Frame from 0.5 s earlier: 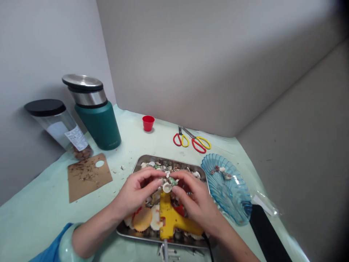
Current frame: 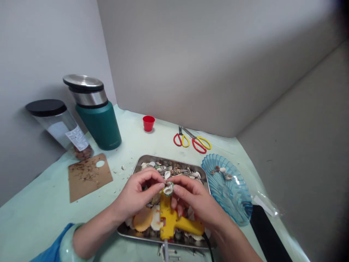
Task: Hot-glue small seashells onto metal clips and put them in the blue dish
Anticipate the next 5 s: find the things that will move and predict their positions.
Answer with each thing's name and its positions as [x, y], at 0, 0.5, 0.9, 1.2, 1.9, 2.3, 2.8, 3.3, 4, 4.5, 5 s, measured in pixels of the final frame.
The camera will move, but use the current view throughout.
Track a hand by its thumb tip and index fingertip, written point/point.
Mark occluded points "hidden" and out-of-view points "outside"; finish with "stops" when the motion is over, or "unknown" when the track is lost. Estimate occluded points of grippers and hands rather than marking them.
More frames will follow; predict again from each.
left hand: [163, 183]/[164, 186] [164, 184]/[163, 190] [164, 188]/[163, 193] [163, 187]/[163, 192] [164, 181]/[161, 185] [165, 184]/[162, 189] [163, 185]/[164, 188] [163, 181]/[165, 183] [161, 187]/[165, 190] [167, 187]/[161, 188] [162, 185]/[161, 185]
right hand: [172, 186]/[166, 184] [170, 187]/[168, 187] [170, 190]/[168, 190] [168, 190]/[168, 192] [175, 192]/[170, 182] [169, 197]/[168, 183] [173, 195]/[166, 185] [173, 192]/[171, 181] [172, 187]/[171, 187] [171, 196]/[167, 185] [179, 179]/[175, 180]

